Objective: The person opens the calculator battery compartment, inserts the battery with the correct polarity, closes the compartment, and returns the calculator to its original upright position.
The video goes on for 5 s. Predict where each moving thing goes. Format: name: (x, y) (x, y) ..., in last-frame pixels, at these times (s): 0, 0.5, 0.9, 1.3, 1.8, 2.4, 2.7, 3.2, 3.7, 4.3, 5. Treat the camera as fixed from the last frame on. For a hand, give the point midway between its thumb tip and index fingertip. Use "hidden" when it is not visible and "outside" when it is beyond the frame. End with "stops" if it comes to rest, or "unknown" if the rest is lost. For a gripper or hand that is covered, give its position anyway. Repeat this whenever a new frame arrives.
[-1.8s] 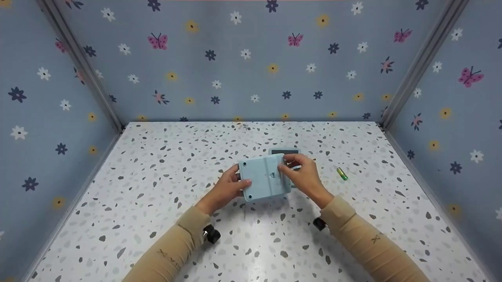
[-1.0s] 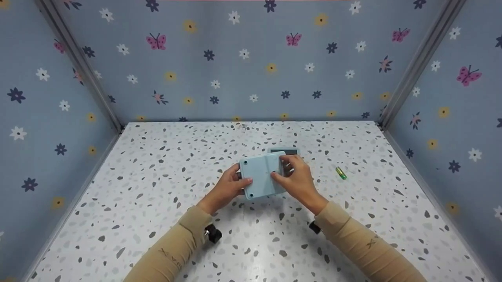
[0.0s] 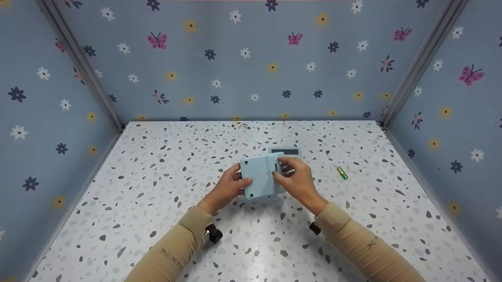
light blue battery cover: (278, 170) (278, 171) (278, 171) (278, 172) (279, 170) (287, 168) (292, 168) (294, 176) (294, 187) (297, 199) (298, 202)
right hand: (271, 163) (270, 166) (270, 167) (271, 168) (273, 166) (281, 163) (285, 165) (288, 173) (288, 185) (291, 196) (291, 200)

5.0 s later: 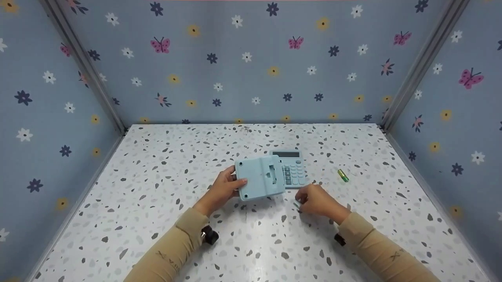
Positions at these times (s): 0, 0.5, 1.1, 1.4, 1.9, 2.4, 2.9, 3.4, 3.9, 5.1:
right hand: (292, 202) (293, 199) (299, 182) (305, 174) (313, 164) (322, 161) (330, 161) (333, 163) (335, 167) (334, 167)

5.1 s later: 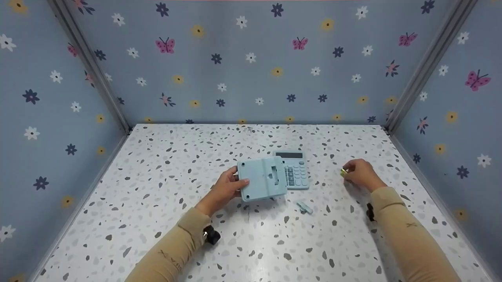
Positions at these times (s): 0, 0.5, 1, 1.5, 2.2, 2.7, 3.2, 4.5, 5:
green and yellow battery: (344, 172) (342, 166) (336, 162) (328, 160) (316, 160) (309, 162) (303, 165) (286, 173) (282, 176)
right hand: (338, 169) (334, 162) (330, 159) (322, 157) (309, 157) (302, 158) (296, 160) (280, 166) (277, 166)

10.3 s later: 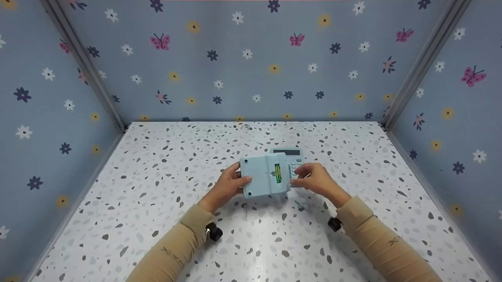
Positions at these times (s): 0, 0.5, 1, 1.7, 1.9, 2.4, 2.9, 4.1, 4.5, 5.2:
light blue battery cover: (302, 204) (302, 204) (302, 204) (300, 203) (300, 203) (299, 202) (297, 194) (291, 175) (288, 173) (283, 173)
right hand: (288, 175) (291, 183) (292, 192) (291, 201) (292, 202) (292, 202) (290, 193) (283, 174) (280, 171) (275, 168)

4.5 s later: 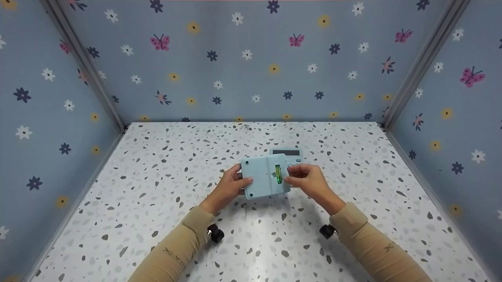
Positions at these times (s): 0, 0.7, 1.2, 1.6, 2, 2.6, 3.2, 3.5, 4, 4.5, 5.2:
light blue battery cover: (287, 173) (282, 173) (282, 173) (282, 173) (281, 172) (280, 173) (280, 173) (280, 174) (280, 173) (280, 175) (279, 180)
left hand: (248, 167) (250, 168) (249, 167) (249, 167) (251, 167) (250, 167) (250, 167) (250, 168) (249, 167) (250, 167) (256, 175)
right hand: (280, 172) (275, 168) (275, 167) (274, 169) (275, 169) (275, 169) (277, 165) (277, 165) (276, 165) (276, 166) (281, 160)

